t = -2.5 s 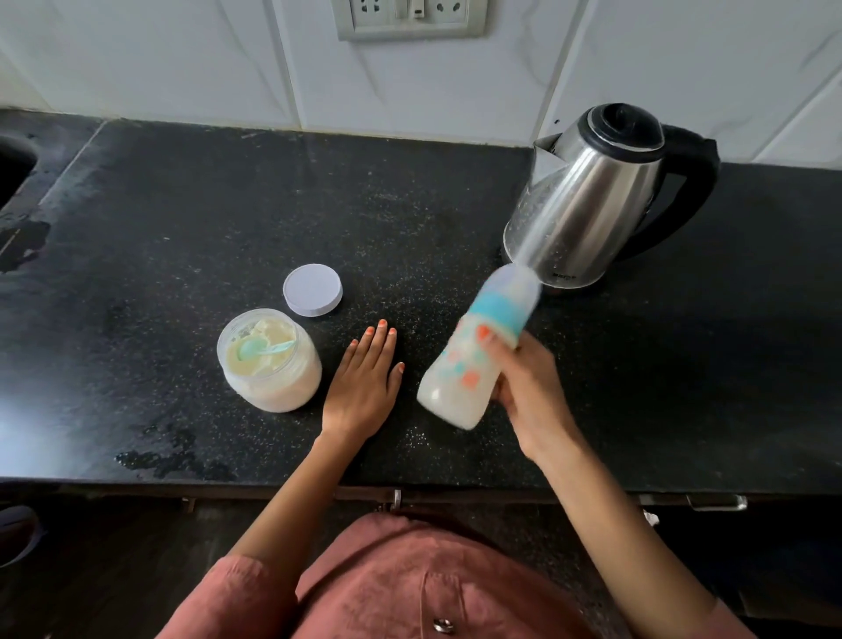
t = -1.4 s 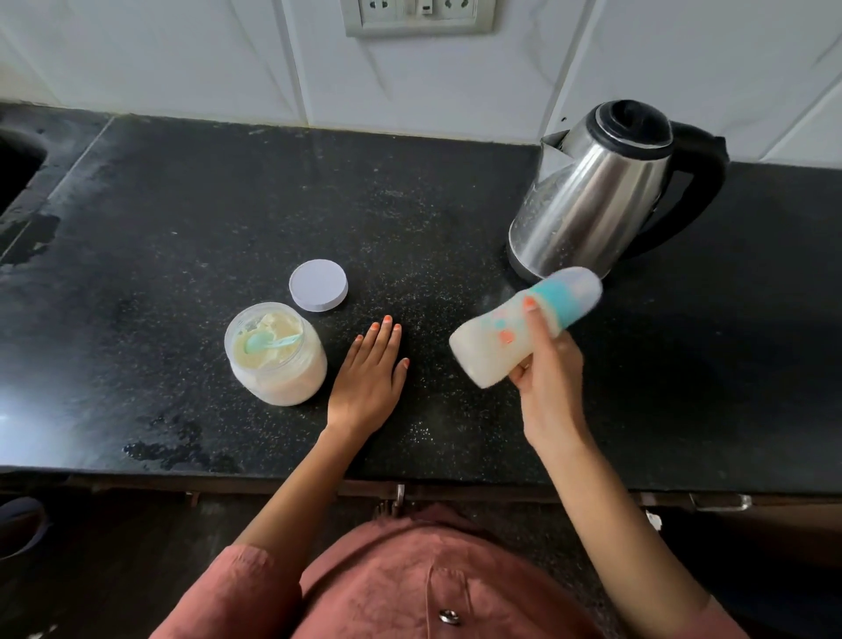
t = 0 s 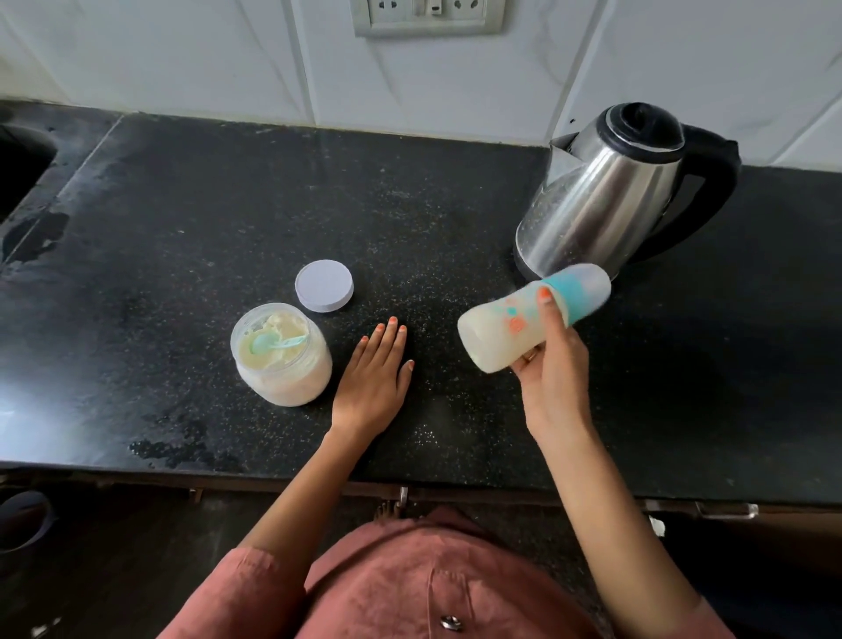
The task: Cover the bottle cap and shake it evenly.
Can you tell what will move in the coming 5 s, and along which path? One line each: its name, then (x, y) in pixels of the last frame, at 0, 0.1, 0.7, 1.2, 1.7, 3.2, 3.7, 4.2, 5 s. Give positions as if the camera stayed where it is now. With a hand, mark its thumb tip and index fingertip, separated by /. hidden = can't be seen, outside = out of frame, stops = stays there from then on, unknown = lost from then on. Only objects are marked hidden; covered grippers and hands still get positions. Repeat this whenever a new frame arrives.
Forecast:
baby bottle with blue collar: (531, 318) (504, 336) (535, 321) (529, 319) (490, 355) (485, 352) (533, 318) (518, 323) (518, 334)
right hand: (537, 295)/(532, 286) (505, 314)/(501, 303) (541, 302)/(535, 288) (528, 303)/(525, 291) (472, 355)/(486, 327) (459, 358)/(480, 322) (526, 302)/(530, 289) (513, 312)/(516, 294) (535, 309)/(477, 321)

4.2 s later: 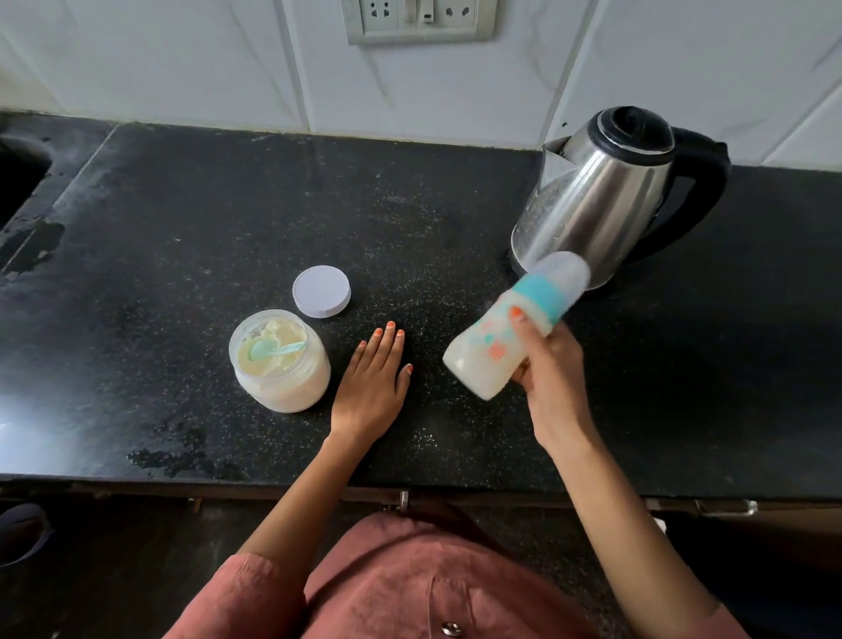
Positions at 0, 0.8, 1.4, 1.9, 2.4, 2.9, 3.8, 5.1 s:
baby bottle with blue collar: (514, 325) (515, 337) (515, 333) (516, 325) (561, 302) (490, 360) (504, 347) (501, 332)
right hand: (509, 315)/(512, 297) (531, 311)/(475, 325) (499, 349)/(497, 298) (495, 337)/(519, 295) (548, 305)/(564, 278) (490, 365)/(493, 331) (483, 345)/(502, 321) (499, 327)/(499, 309)

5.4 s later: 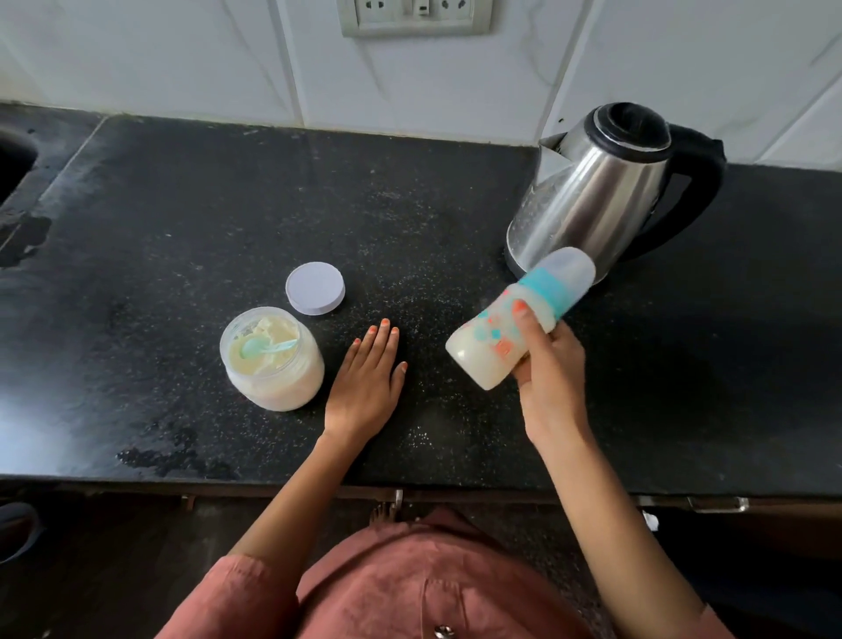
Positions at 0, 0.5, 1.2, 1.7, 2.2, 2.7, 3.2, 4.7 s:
baby bottle with blue collar: (518, 318) (476, 352) (486, 350) (519, 319) (491, 347) (514, 325) (494, 338) (532, 321)
right hand: (518, 313)/(513, 296) (473, 353)/(474, 323) (472, 353)/(481, 321) (515, 309)/(516, 295) (492, 341)/(490, 317) (524, 314)/(513, 294) (481, 324)/(489, 307) (541, 304)/(529, 293)

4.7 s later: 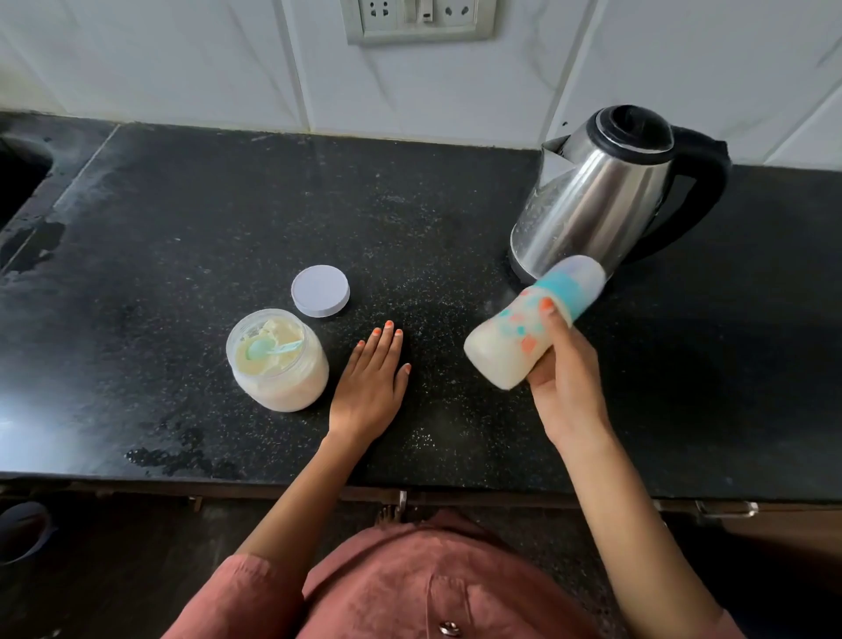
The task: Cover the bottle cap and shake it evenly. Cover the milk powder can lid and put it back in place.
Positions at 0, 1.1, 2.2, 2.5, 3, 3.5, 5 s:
baby bottle with blue collar: (534, 323) (467, 344) (464, 328) (454, 260) (450, 230) (448, 229) (443, 233)
left hand: (408, 366)/(397, 324) (406, 360)/(397, 321) (452, 367)/(442, 315) (451, 299)/(440, 256) (449, 264)/(438, 228) (445, 270)/(438, 238) (302, 314)/(314, 261)
right hand: (543, 305)/(531, 294) (439, 361)/(481, 322) (447, 370)/(462, 331) (440, 301)/(452, 267) (438, 268)/(447, 237) (439, 273)/(451, 241) (317, 322)/(335, 259)

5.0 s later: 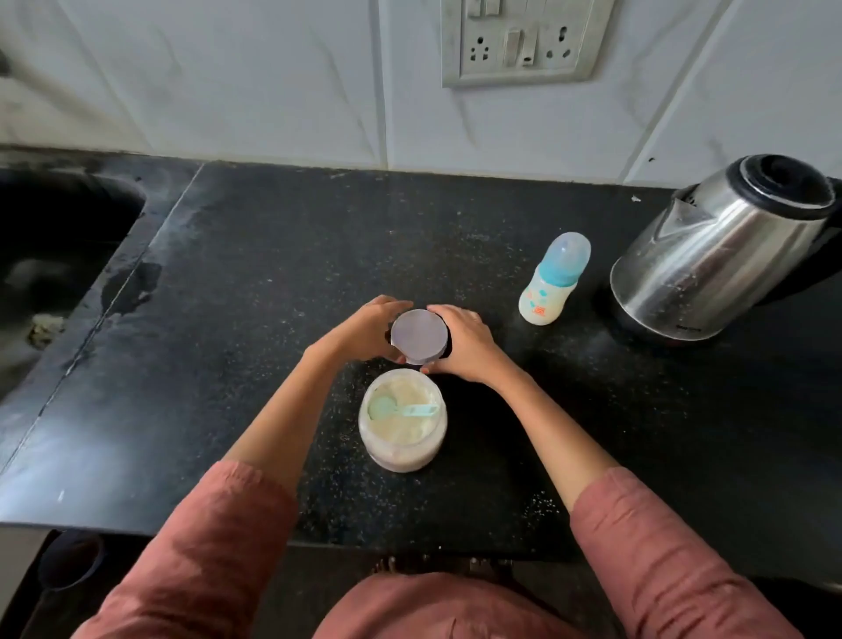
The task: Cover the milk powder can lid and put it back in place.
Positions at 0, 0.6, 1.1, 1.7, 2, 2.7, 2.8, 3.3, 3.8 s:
round pale lavender jar lid: (418, 335) (425, 315) (422, 362) (403, 401) stops
left hand: (400, 361)/(408, 304) (406, 341)/(414, 289) (402, 403)/(408, 329) (405, 463)/(384, 359) (424, 481)/(395, 378) (424, 467)/(393, 378) stops
right hand: (417, 370)/(431, 303) (423, 345)/(438, 278) (419, 405)/(425, 310) (400, 448)/(401, 352) (401, 449)/(402, 358) (418, 447)/(351, 397) (420, 445)/(351, 398) (345, 439)/(393, 364) (368, 442)/(387, 368)

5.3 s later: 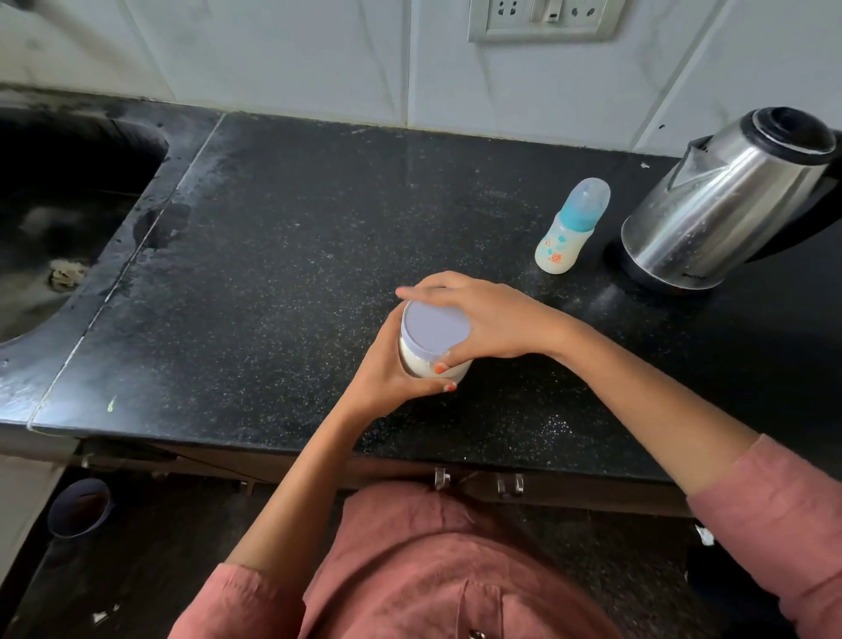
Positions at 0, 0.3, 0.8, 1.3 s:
clear milk powder jar: (435, 353) (435, 352) (445, 282) (455, 229)
round pale lavender jar lid: (437, 325) (440, 325) (449, 252) (458, 202)
left hand: (454, 386)/(429, 303) (438, 393)/(417, 311) (441, 315)/(429, 251) (449, 255)/(439, 204)
right hand: (436, 367)/(396, 287) (454, 403)/(446, 307) (448, 314)/(465, 247) (457, 257)/(475, 200)

